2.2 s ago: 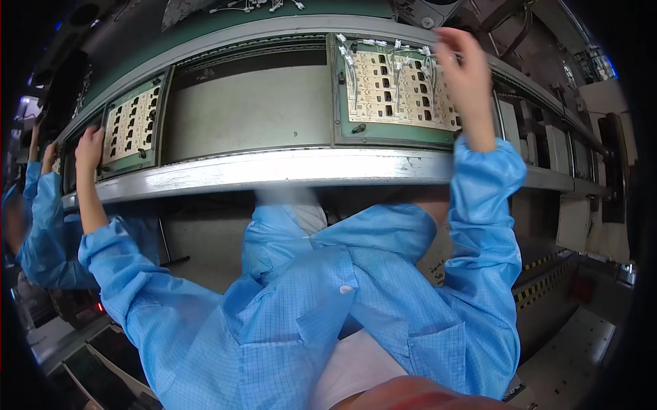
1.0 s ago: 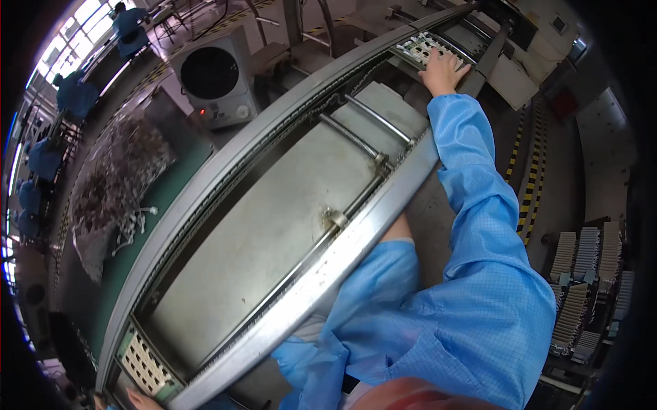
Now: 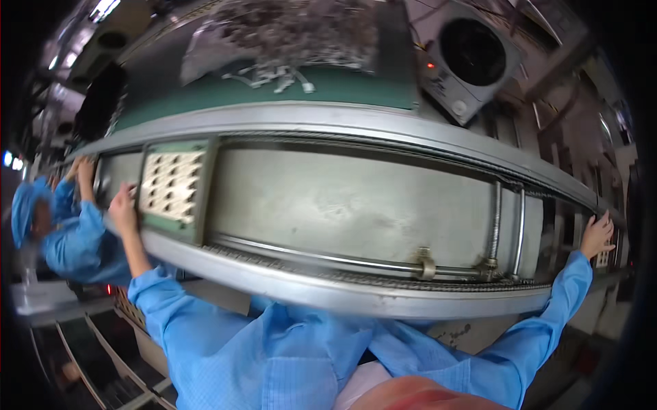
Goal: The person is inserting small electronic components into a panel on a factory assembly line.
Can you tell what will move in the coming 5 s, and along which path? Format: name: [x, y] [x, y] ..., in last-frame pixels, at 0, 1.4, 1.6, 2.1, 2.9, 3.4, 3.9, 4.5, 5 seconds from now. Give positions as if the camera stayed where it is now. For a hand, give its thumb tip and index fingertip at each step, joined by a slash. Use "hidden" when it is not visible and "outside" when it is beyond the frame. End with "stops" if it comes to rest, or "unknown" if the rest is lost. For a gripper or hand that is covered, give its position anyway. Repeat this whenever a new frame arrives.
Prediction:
green carrier tray with circuit panel: [604, 251] [574, 339] [574, 339] [574, 339] hidden hidden hidden hidden hidden
green carrier tray with circuit panel: [174, 187] [237, 206] stops
short wire with white connectors: hidden hidden hidden [171, 149] [172, 144] [166, 149] [165, 168] [170, 164] [172, 163]
left hand: [124, 184]/[130, 186] [195, 47]/[199, 43] [178, 55]/[181, 53] [200, 160]/[201, 156] [200, 158]/[203, 148] [188, 138]/[189, 132] [196, 152]/[200, 148] [200, 150]/[204, 147] [199, 162]/[201, 159]
right hand: [597, 218]/[607, 209] outside outside [259, 119]/[270, 114] [244, 136]/[251, 128] [242, 152]/[248, 146] [237, 165]/[239, 158] [241, 165]/[241, 158] [243, 166]/[246, 160]

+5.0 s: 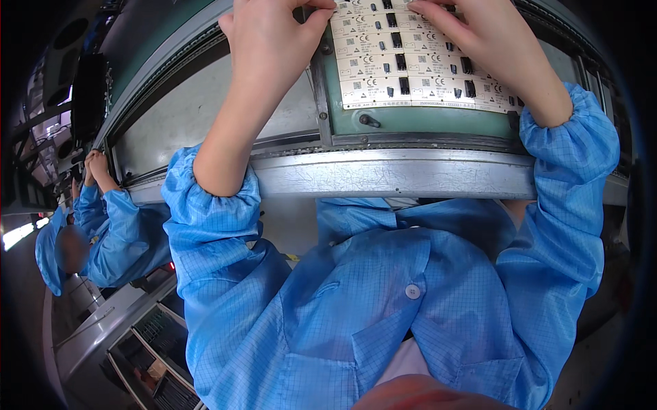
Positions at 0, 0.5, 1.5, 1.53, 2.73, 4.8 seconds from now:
short wire with white connectors: hidden hidden [319, 95] [319, 95] [229, 38] [328, 2]
left hand: [324, 16]/[324, 12] [326, 18]/[329, 14] [291, 57]/[299, 48] [294, 59]/[303, 50] [204, 39]/[208, 37] [317, 40]/[315, 35]
right hand: [420, 6]/outside [416, 3]/outside outside outside [419, 7]/[417, 3] unknown

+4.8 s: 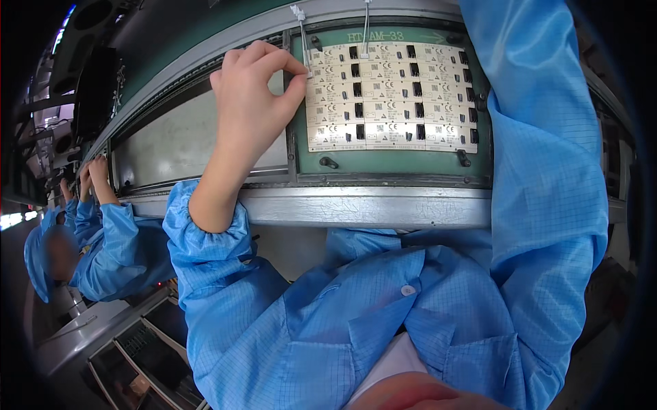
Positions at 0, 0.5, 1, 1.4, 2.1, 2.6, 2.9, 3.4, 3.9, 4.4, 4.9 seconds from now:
short wire with white connectors: hidden hidden hidden [474, 0] outside [435, 17] [423, 24] [417, 16] [421, 19] stops
short wire with white connectors: hidden hidden hidden hidden hidden hidden [272, 57] [304, 25] [349, 9] [369, 26] [377, 27]
left hand: [297, 79]/[296, 75] [302, 80]/[302, 74] [301, 81]/[300, 79] [310, 13]/[298, 5] outside unknown

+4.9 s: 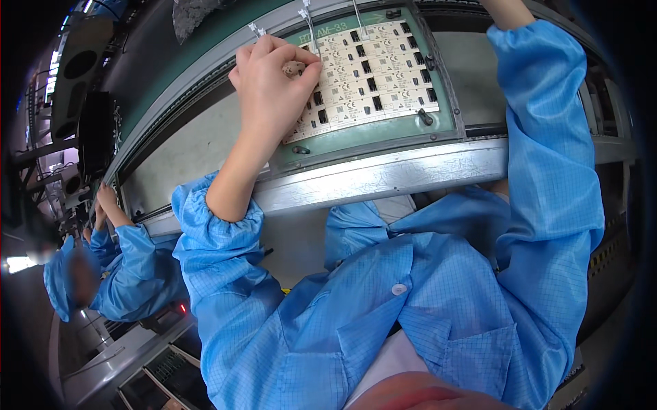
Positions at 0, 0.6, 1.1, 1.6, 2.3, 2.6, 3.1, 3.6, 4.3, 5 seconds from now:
short wire with white connectors: hidden hidden outside [349, 7] [354, 26] [356, 22] [357, 38] stops
short wire with white connectors: hidden hidden hidden hidden [238, 65] [257, 58] [241, 74] [232, 80] [205, 73] [272, 81]
left hand: [312, 69]/[310, 65] [305, 71]/[304, 69] [267, 3]/outside outside [238, 83]/[243, 68] [262, 82]/[266, 72] [263, 104]/[261, 98] [252, 105]/[249, 100] [226, 96]/[217, 92] [273, 106]/[273, 101]
right hand: outside outside outside [376, 25]/[366, 16] [375, 50]/[374, 42] [380, 45]/[378, 42] outside outside outside outside

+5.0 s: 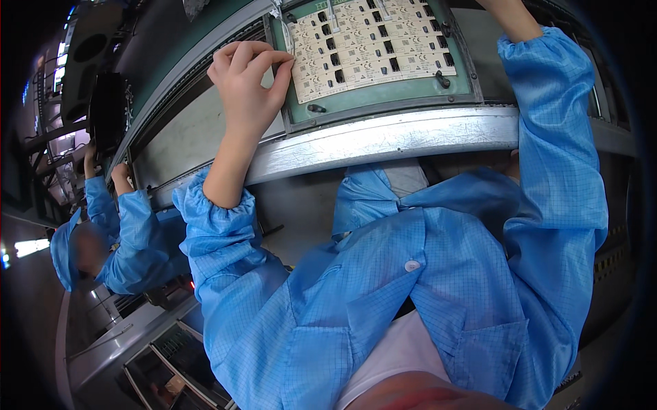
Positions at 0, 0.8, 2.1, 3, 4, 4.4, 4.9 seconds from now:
short wire with white connectors: hidden outside outside [363, 0] [372, 8] [355, 4] [367, 2]
short wire with white connectors: hidden hidden hidden hidden hidden [236, 3] [288, 28]
left hand: [287, 66]/[287, 60] [285, 42]/[277, 41] outside outside [264, 0]/outside [238, 18]/[230, 6] [306, 67]/[307, 64]
right hand: outside outside outside [430, 33]/[408, 25] [419, 30]/[412, 23] [419, 45]/[407, 35] outside

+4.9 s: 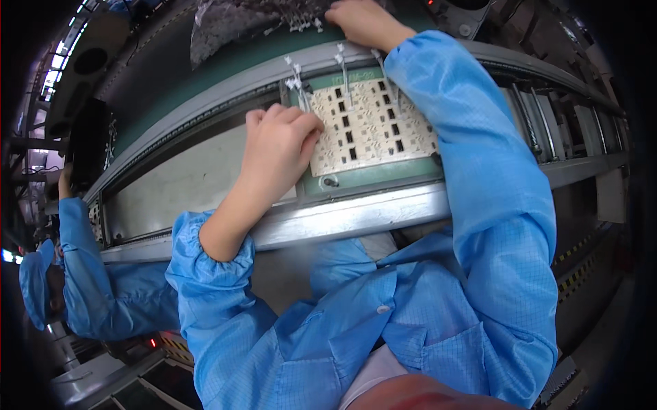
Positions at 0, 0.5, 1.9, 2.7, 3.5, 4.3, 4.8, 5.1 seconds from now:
short wire with white connectors: [303, 96] [335, 83] [334, 83] [337, 84] [341, 89] [350, 99] stops
short wire with white connectors: hidden [390, 71] hidden hidden hidden [402, 70] [398, 112] [390, 102]
left hand: [314, 137]/[316, 134] [332, 118]/[341, 113] [343, 121]/[338, 117] [325, 103]/[323, 89] [336, 131]/[341, 112] [290, 20]/[287, 16] outside outside
right hand: [343, 26]/[338, 24] [380, 53]/[377, 45] [431, 68]/[429, 63] [421, 60]/[419, 54] [429, 85]/[430, 77] [416, 106]/[416, 98] [399, 134]/[400, 132] [403, 130]/[403, 127]

